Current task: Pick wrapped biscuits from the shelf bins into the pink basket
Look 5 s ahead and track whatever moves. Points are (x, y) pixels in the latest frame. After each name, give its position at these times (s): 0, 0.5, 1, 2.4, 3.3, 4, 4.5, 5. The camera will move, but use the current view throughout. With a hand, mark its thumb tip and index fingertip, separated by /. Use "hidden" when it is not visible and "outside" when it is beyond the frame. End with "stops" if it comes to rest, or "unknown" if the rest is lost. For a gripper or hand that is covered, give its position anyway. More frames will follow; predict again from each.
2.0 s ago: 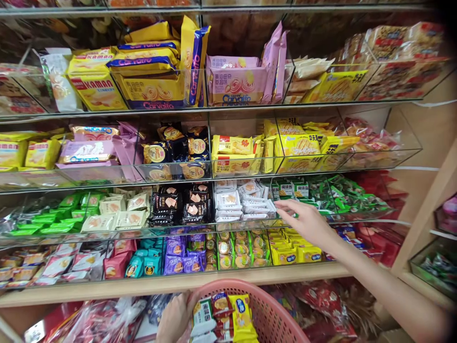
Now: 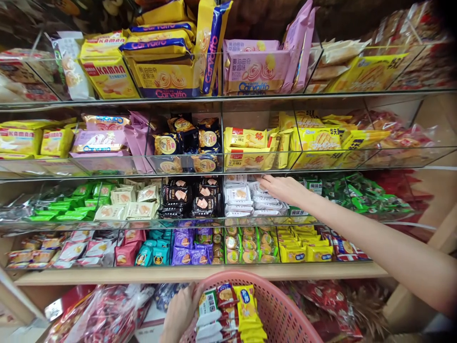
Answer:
pink plastic basket: (244, 317) (248, 328) outside outside outside outside outside (250, 334)
white wrapped biscuit: (257, 182) (263, 184) (282, 223) outside outside outside outside outside
left hand: (197, 291)/(199, 289) (199, 293)/(200, 289) (204, 288)/(198, 291) (206, 288)/(199, 291) (206, 289)/(199, 292) (206, 288)/(199, 291) (203, 293)/(201, 289) (192, 296)/(206, 284)
right hand: (270, 186)/(258, 178) (277, 188)/(267, 177) (300, 226)/(291, 201) outside outside unknown

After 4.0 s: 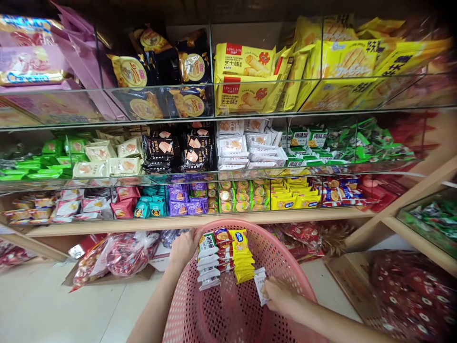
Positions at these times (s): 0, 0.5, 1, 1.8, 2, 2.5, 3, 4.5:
pink plastic basket: (240, 293) (241, 271) (238, 260) (237, 252) (237, 251) (236, 250) (237, 251) (242, 281)
white wrapped biscuit: hidden hidden hidden hidden hidden hidden (254, 132) (268, 290)
left hand: (201, 232)/(195, 235) (198, 236)/(196, 233) (189, 238)/(201, 229) (185, 240)/(198, 230) (184, 240)/(198, 229) (182, 242)/(199, 229) (182, 242)/(198, 229) (194, 239)/(197, 230)

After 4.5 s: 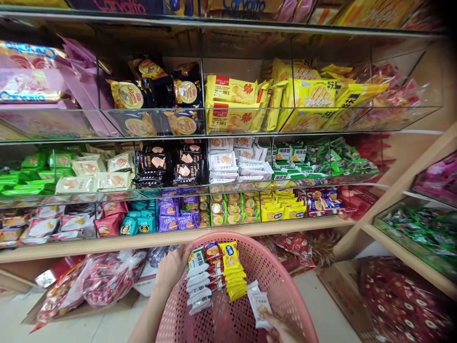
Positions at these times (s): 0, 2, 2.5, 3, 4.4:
pink plastic basket: (236, 301) (237, 302) (233, 285) (229, 274) (230, 267)

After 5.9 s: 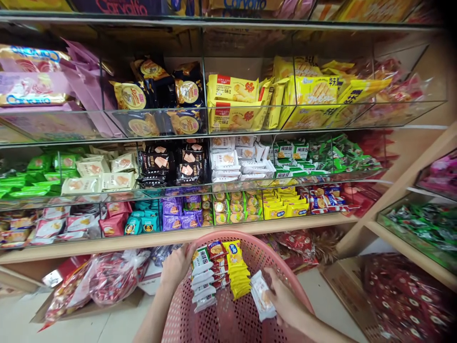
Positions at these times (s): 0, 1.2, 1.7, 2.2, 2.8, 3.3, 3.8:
pink plastic basket: (240, 300) (241, 302) (239, 285) (237, 277) (234, 267) stops
left hand: (194, 248)/(189, 252) (194, 246)/(190, 253) (188, 253)/(193, 244) (188, 253)/(190, 246) (179, 257)/(192, 243) (186, 258)/(192, 244) (178, 259)/(192, 245)
right hand: (269, 292)/(264, 272) outside unknown

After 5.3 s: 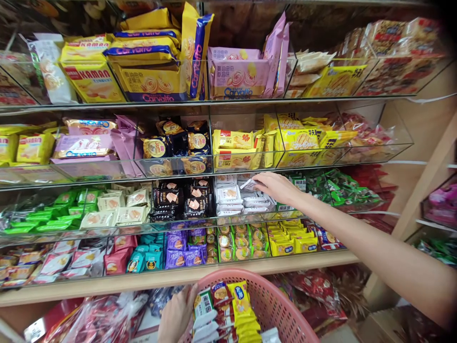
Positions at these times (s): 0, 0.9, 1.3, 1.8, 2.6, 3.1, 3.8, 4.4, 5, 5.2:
pink plastic basket: (243, 316) outside outside outside outside outside (250, 339) (247, 326) (245, 318) (244, 317)
white wrapped biscuit: (250, 183) (276, 338) (274, 340) outside (277, 338) stops
left hand: (183, 302)/(197, 285) (196, 291)/(194, 293) (197, 289)/(193, 296) (197, 291)/(193, 294) (195, 294)/(194, 290) (199, 289)/(194, 295) (192, 297)/(195, 287) (183, 302)/(199, 284) stops
right hand: (257, 185)/(252, 182) (286, 340)/(273, 313) (285, 342)/(274, 314) outside/(274, 326) outside unknown

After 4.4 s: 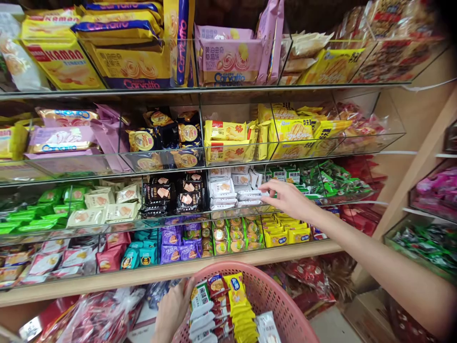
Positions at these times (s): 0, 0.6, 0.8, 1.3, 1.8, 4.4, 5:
pink plastic basket: (241, 314) (239, 307) (238, 306) (239, 307) (243, 322) outside outside
white wrapped biscuit: (249, 193) (249, 193) (246, 190) (249, 184) (269, 217) (275, 337) (272, 330)
left hand: (179, 296)/(194, 277) (176, 297)/(194, 278) (178, 295)/(193, 278) (177, 296)/(193, 278) (185, 291)/(192, 279) (194, 281)/(189, 291) (193, 282)/(189, 290)
right hand: (261, 199)/(257, 194) (254, 191)/(247, 187) (252, 190)/(244, 185) (254, 185)/(246, 180) (277, 220)/(274, 207) outside outside

